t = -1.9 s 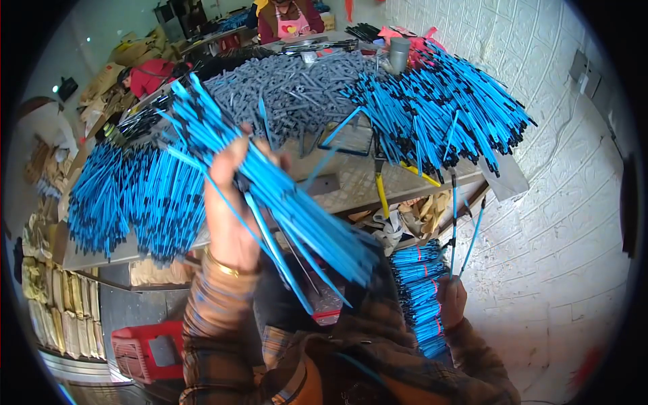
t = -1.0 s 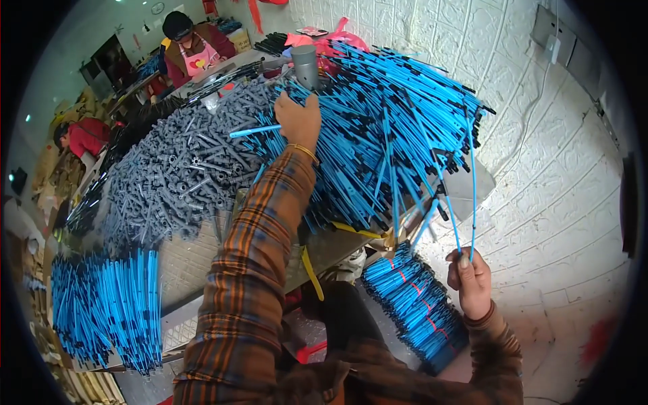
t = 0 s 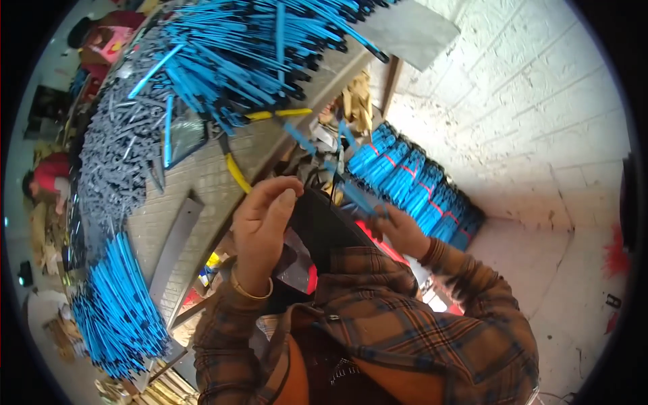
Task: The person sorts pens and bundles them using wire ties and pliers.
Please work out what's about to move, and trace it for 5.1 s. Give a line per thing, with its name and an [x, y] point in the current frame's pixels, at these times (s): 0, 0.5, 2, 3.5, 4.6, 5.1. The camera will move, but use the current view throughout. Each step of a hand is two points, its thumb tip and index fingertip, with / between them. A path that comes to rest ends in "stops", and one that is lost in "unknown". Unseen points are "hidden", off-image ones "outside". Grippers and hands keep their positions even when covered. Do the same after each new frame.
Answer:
small bundle of blue sticks with black joints: [339, 180] [242, 254] [174, 346] [149, 332] [149, 310] [148, 291]
left hand: [285, 196]/[292, 184] [209, 276]/[209, 260] [180, 352]/[179, 349] [159, 337]/[151, 332] [132, 298]/[127, 279] [122, 286]/[115, 273]
right hand: [377, 220]/[373, 222] [320, 264]/[321, 253] [376, 56]/[373, 28] [182, 129]/[162, 108] [205, 78]/[233, 64] [224, 292]/[217, 274]

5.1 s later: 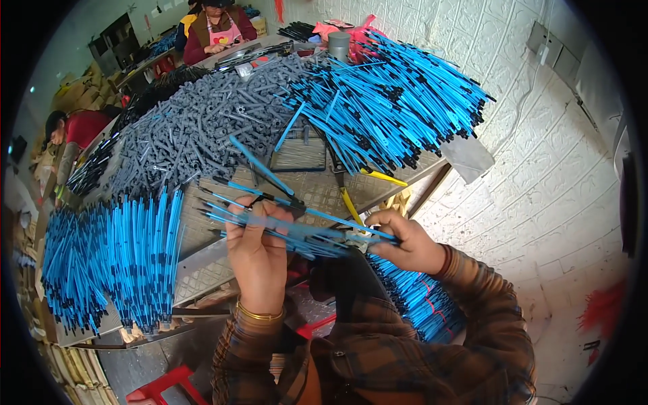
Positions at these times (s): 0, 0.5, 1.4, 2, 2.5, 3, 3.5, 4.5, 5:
small bundle of blue sticks with black joints: [289, 229] [275, 280] [295, 241] [243, 226] [234, 247] [242, 242] [249, 243] [255, 234] [246, 233]
left hand: [262, 209]/[255, 196] [277, 294]/[298, 277] [259, 198]/[260, 197] [219, 219]/[220, 209] [244, 255]/[251, 226] [212, 207]/[213, 208] [218, 236]/[221, 222] [239, 219]/[237, 202] [233, 224]/[226, 218]
right hand: [373, 247]/[370, 234] [371, 105]/[382, 104] [360, 256]/[347, 239] [360, 71]/[368, 69] [383, 62]/[394, 70] [373, 267]/[381, 260] [379, 156]/[372, 146] [366, 228]/[372, 225] [364, 240]/[353, 225]

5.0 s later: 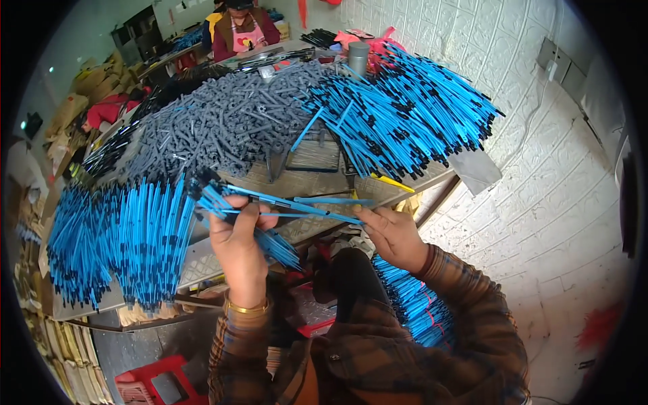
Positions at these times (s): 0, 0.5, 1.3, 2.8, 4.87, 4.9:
small bundle of blue sticks with black joints: [258, 215] [270, 238] [267, 233] [245, 297] [240, 323] [239, 323]
left hand: [248, 204]/[242, 198] [236, 235]/[227, 209] [256, 229]/[262, 216] [252, 300]/[248, 294] [228, 336]/[239, 316] [227, 336]/[238, 317]
right hand: [367, 233]/[357, 217] [374, 120]/[382, 121] [388, 131]/[396, 137] [311, 277]/[309, 262] [296, 305]/[265, 272] [295, 305]/[264, 273]

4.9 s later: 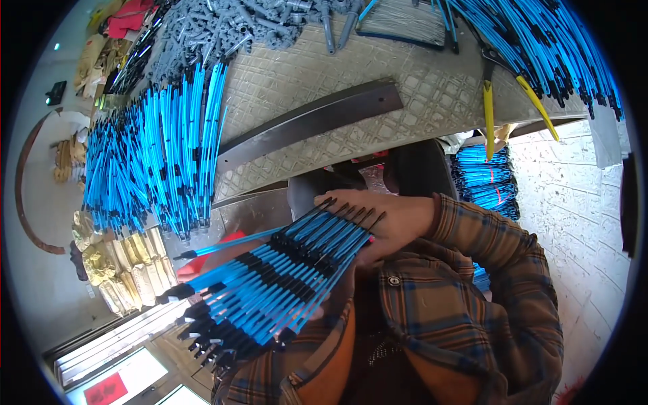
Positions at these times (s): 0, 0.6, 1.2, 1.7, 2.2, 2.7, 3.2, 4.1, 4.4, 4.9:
small bundle of blue sticks with black joints: [278, 278] [219, 176] [275, 190] [275, 182] [274, 184] [271, 194] [263, 206] [269, 207] stops
thin metal wire: hidden hidden hidden hidden hidden [258, 183] [248, 195] [248, 207] [246, 208] hidden
left hand: [262, 292]/[280, 265] [255, 231]/[267, 205] [302, 210]/[311, 192] [302, 208]/[307, 185] [291, 203]/[293, 177] [292, 205]/[295, 183] [295, 207]/[299, 187] [307, 212]/[313, 189] [309, 213]/[316, 192] [306, 210]/[310, 195]
right hand: [358, 258]/[323, 204] [266, 85]/[269, 93] [377, 100]/[365, 82] [408, 17]/[410, 14] [393, 15]/[395, 11] [285, 191]/[273, 173] [289, 197]/[264, 184] [293, 208]/[289, 199] [294, 208]/[274, 197] [287, 216]/[230, 198]

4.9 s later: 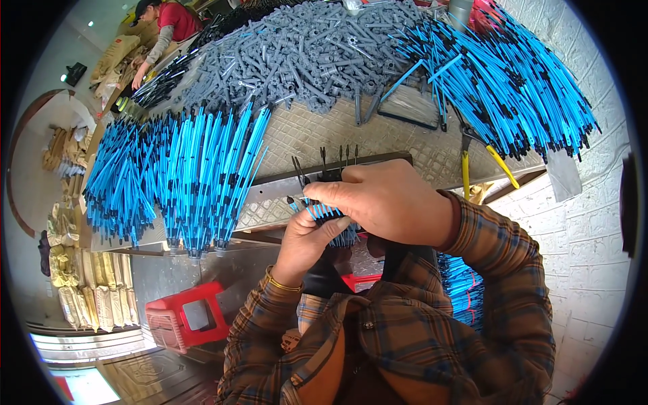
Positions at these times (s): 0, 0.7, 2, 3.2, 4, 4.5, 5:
thin metal wire: hidden hidden [324, 190] [324, 195] [324, 201] [329, 208] [334, 217]
left hand: [345, 221]/[350, 209] [344, 222]/[350, 212] [337, 216]/[344, 207] [339, 220]/[346, 211] [338, 225]/[345, 214] [340, 227]/[348, 217] [344, 233]/[353, 223]
right hand: [349, 209]/[314, 189] [345, 213]/[322, 201] [407, 101]/[411, 97] [421, 105]/[416, 100] [380, 197]/[363, 186] [372, 200]/[356, 188] [355, 210]/[339, 192]

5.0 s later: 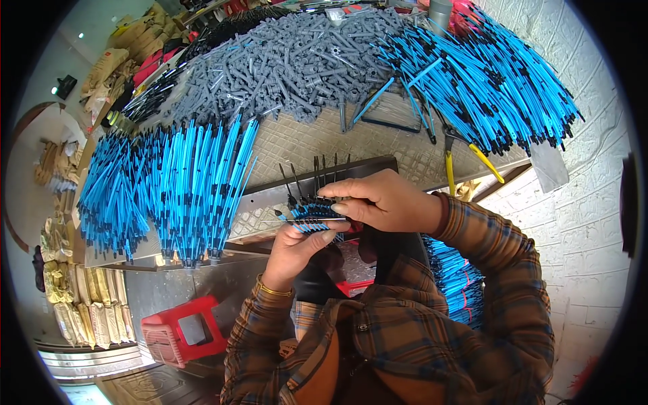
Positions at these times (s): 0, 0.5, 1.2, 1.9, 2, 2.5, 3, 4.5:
small bundle of blue sticks with black joints: [317, 214] [318, 219] [315, 222] [313, 222] [311, 221] [307, 221] [307, 225] [300, 222]
thin metal wire: [322, 220] [327, 228] [321, 231] [322, 230] [322, 229] [320, 232] [312, 233] [281, 215]
left hand: [333, 234]/[341, 224] [336, 238]/[344, 227] [333, 241]/[341, 228] [330, 240]/[337, 226] [328, 237]/[335, 223] [323, 238]/[331, 228] [321, 241]/[333, 230] [323, 235]/[331, 226]
right hand: [341, 210]/[325, 194] [337, 211]/[318, 198] [328, 212]/[307, 199] [326, 204]/[304, 196] [328, 201]/[307, 195] [322, 207]/[300, 201] [318, 215]/[299, 208] [324, 217]/[327, 204]

